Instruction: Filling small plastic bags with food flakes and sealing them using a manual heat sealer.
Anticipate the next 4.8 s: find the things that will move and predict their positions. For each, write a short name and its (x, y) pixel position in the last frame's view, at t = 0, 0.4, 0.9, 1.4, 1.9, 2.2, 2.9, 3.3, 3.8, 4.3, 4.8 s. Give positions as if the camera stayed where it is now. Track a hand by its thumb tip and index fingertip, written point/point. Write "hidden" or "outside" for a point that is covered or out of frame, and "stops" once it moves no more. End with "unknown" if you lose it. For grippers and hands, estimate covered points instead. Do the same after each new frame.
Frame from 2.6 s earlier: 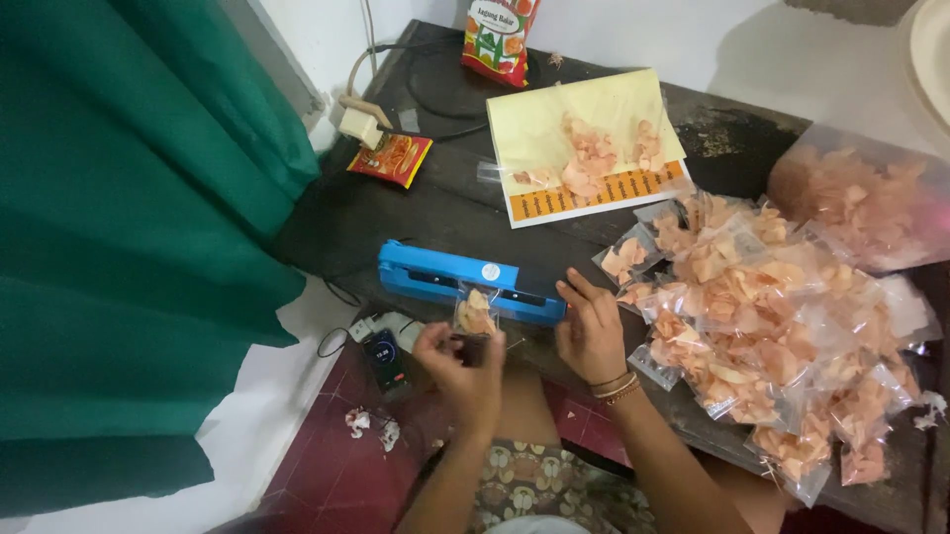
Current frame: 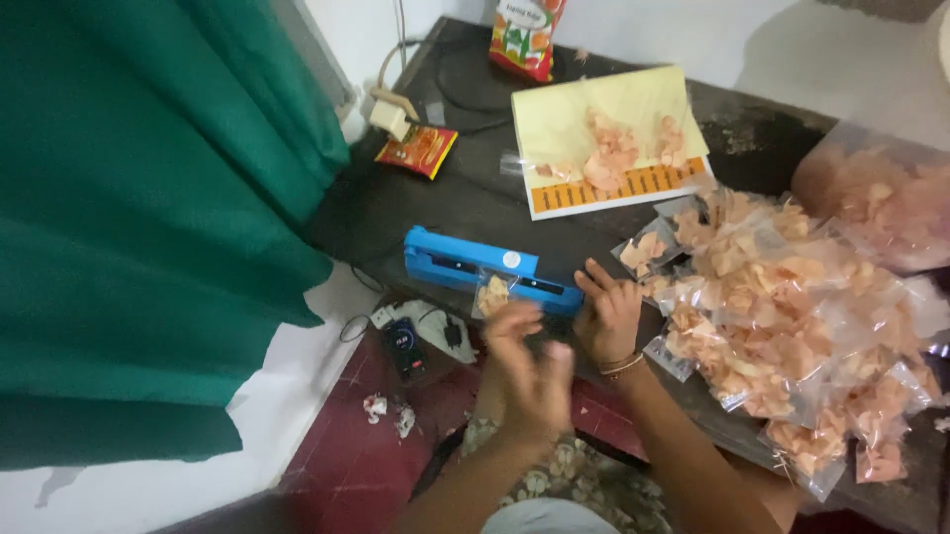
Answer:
small clear bag of flakes: (494, 295) (495, 293) (492, 293) (487, 290) (483, 291) (510, 318) (622, 343) hidden hidden hidden hidden
small clear bag of flakes: (669, 141) (669, 141) (669, 141) (669, 141) (669, 141) (669, 141) (669, 141) (669, 141) (686, 143) (701, 120) (633, 331)
left hand: (561, 348)/(531, 306) (494, 297)/(467, 294) (496, 295)/(487, 292) (479, 301)/(485, 289) (469, 303)/(476, 294) (497, 339)/(501, 317) (562, 389)/(565, 345) (544, 383)/(547, 348) (521, 378)/(525, 359) (570, 394)/(574, 367) (628, 329)/(620, 300)
right hand: (591, 288)/(576, 270) (594, 287)/(573, 266) (637, 317)/(638, 278) (625, 363)/(619, 328) (607, 363)/(598, 338) (581, 353)/(576, 328) (654, 343)/(656, 322) (762, 219)/(800, 172) (682, 114)/(703, 111) (693, 111)/(702, 112) (632, 345)/(643, 314)

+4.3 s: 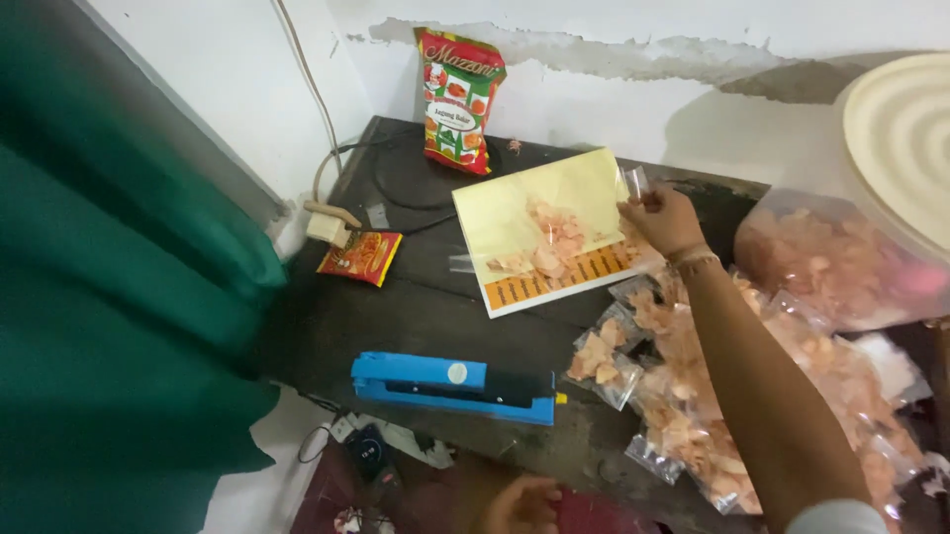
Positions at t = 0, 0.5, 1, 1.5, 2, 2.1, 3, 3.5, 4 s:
small clear bag of flakes: (635, 220) (606, 470) (596, 504) (580, 507) (563, 477) (562, 476) (530, 491) (524, 490) (490, 461)
left hand: (553, 522)/(553, 484) (601, 473)/(587, 438) (577, 500)/(580, 487) (559, 497)/(536, 462) (543, 498)/(537, 476) (538, 497)/(534, 480) (529, 490)/(509, 447) (531, 477)/(523, 469) (492, 436)/(487, 442)
right hand: (626, 211)/(634, 210) (608, 479)/(614, 443) (625, 489)/(625, 480) (606, 487)/(622, 474) (601, 502)/(593, 475) (599, 502)/(593, 477) (557, 472)/(558, 446) (547, 465)/(550, 439) (545, 448)/(551, 418)

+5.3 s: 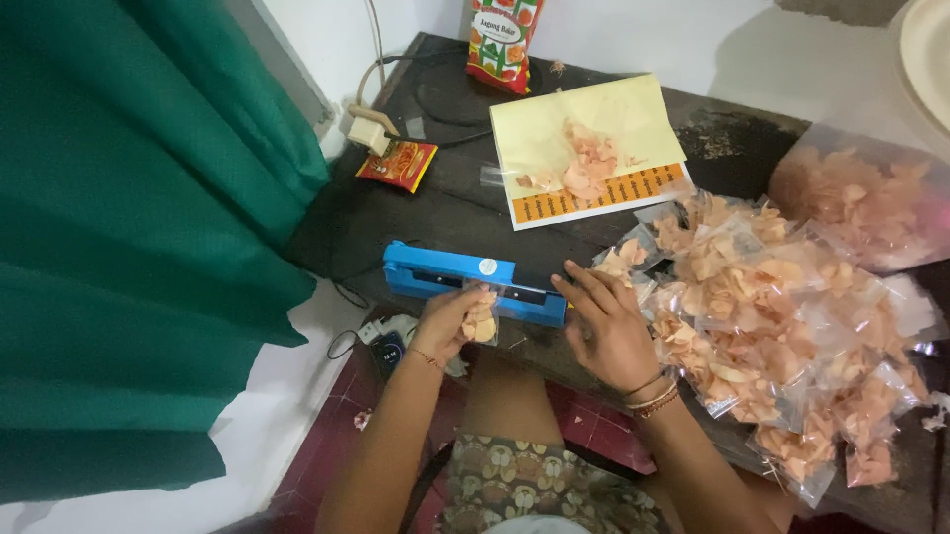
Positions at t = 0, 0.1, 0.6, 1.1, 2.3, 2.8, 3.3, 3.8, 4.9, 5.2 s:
left hand: (488, 286)/(480, 297) (488, 285)/(480, 296) (486, 281)/(482, 295) (469, 280)/(473, 291) (481, 321)/(478, 323) (483, 316)/(476, 318) (481, 316)/(476, 316) (474, 307)/(471, 304) (469, 308)/(476, 297) (468, 307)/(474, 295)
right hand: (575, 320)/(551, 278) (576, 318)/(551, 277) (577, 320)/(551, 282) (573, 322)/(551, 284) (577, 300)/(554, 293) (578, 306)/(555, 290) (578, 298)/(554, 263) (587, 345)/(582, 334) (579, 373)/(571, 353) (578, 373)/(570, 353)

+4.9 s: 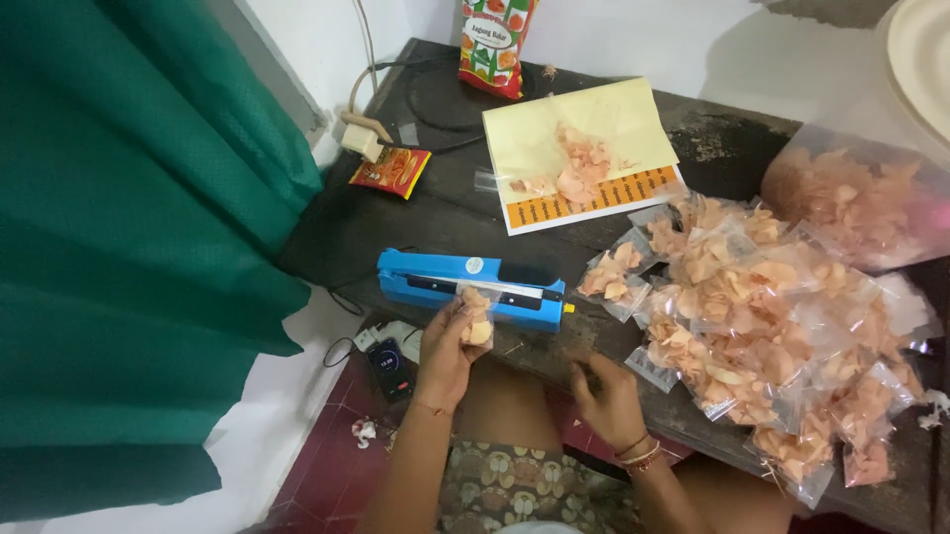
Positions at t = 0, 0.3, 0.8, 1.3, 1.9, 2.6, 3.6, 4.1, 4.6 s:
small clear bag of flakes: (475, 317) (476, 317) (508, 347) (529, 374) (533, 375) hidden hidden hidden hidden
small clear bag of flakes: (576, 184) (576, 184) (576, 184) (576, 184) (576, 184) (576, 184) (582, 176) (621, 202) (624, 371)
left hand: (466, 311)/(472, 300) (465, 310)/(471, 298) (498, 361)/(498, 333) (523, 388)/(528, 356) (521, 394)/(528, 358) (493, 370)/(504, 371) (498, 392)/(495, 368) (542, 411)/(546, 384) (616, 367)/(613, 352)
right hand: (576, 374)/(568, 354) (575, 375)/(567, 355) (570, 359)/(561, 342) (561, 366)/(556, 361) (570, 381)/(565, 345) (791, 282)/(840, 257) (559, 178)/(579, 148) (602, 213)/(616, 197) (614, 390)/(634, 349)

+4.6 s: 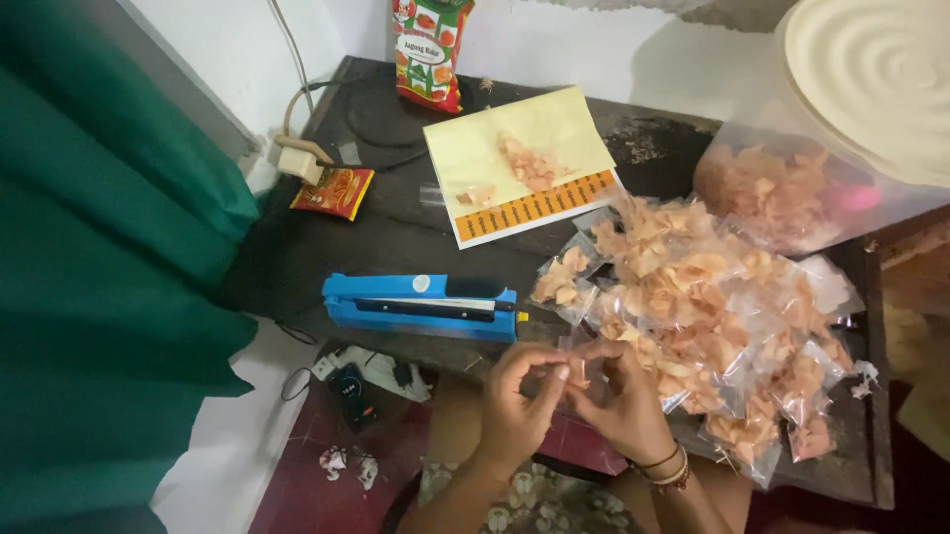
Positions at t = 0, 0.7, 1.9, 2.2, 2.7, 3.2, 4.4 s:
small clear bag of flakes: (576, 374) (551, 387) (523, 357) (513, 362) (484, 380) (463, 348) (433, 335)
left hand: (567, 372)/(563, 357) (521, 386)/(527, 374) (497, 378)/(500, 369) (490, 382)/(491, 376) (461, 362)/(447, 348) (439, 329)/(432, 330) (416, 302)/(399, 310)
right hand: (571, 393)/(585, 351) (579, 377)/(581, 374) (564, 384)/(552, 367) (552, 383)/(545, 373) (510, 359)/(516, 340) (485, 325)/(498, 321) (498, 307)/(482, 266)

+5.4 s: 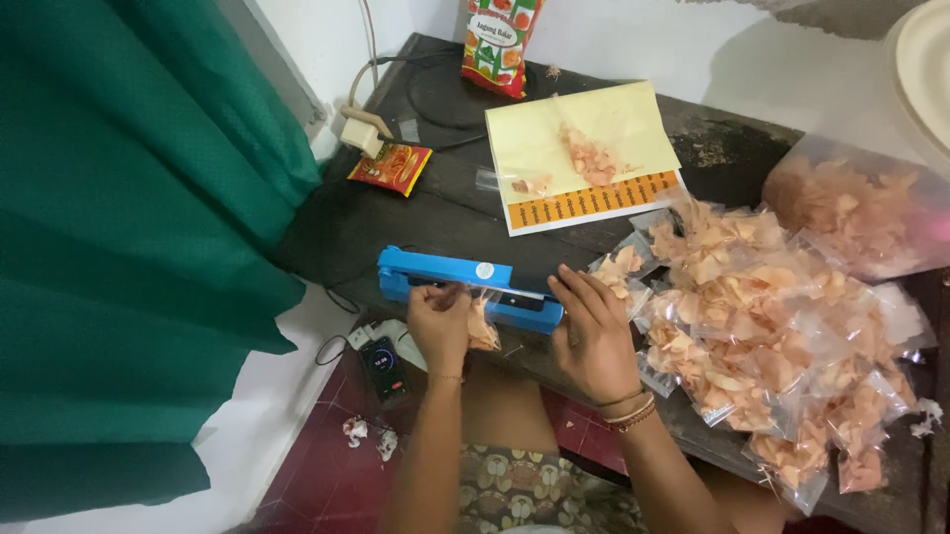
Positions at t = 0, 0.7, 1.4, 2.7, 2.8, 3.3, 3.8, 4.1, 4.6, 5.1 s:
small clear bag of flakes: (482, 320) (478, 324) (474, 320) (474, 324) (473, 323) (491, 330) (534, 361) (535, 363) (542, 361) (663, 294)
left hand: (464, 294)/(446, 295) (455, 304)/(437, 303) (447, 307)/(446, 296) (471, 338)/(483, 337) (471, 338)/(484, 339) (488, 359)/(495, 345) (521, 390)/(519, 362) (519, 392)/(520, 364) (523, 395)/(523, 361) (512, 388)/(513, 363)
right hand: (566, 320)/(547, 278) (568, 327)/(548, 288) (572, 323)/(548, 292) (571, 330)/(552, 291) (570, 331)/(550, 286) (621, 333)/(632, 306) (563, 365)/(561, 338) (567, 364)/(564, 345) (577, 364)/(572, 338) (697, 287)/(699, 268)

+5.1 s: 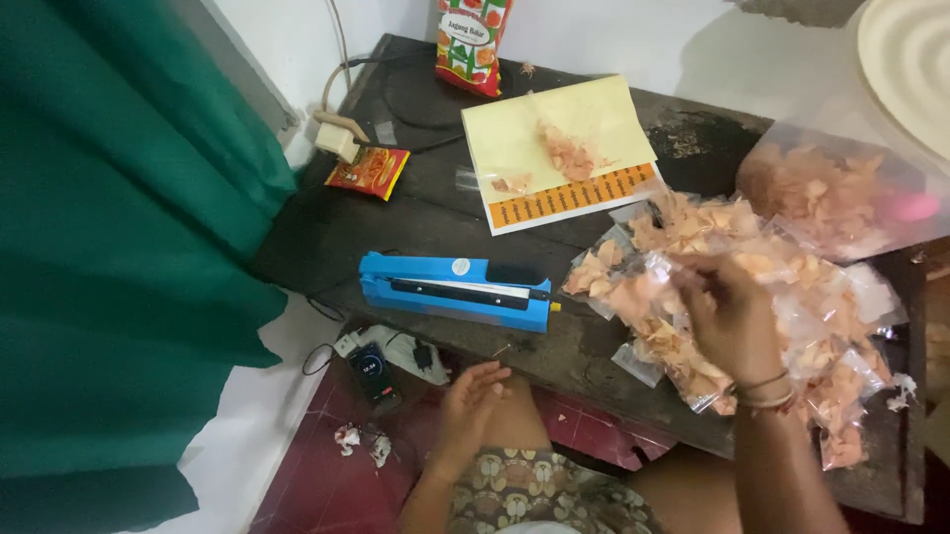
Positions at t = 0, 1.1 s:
left hand: (499, 391)/(499, 366) (502, 398)/(507, 386)
right hand: (673, 281)/(674, 262) (579, 138)/(608, 136)

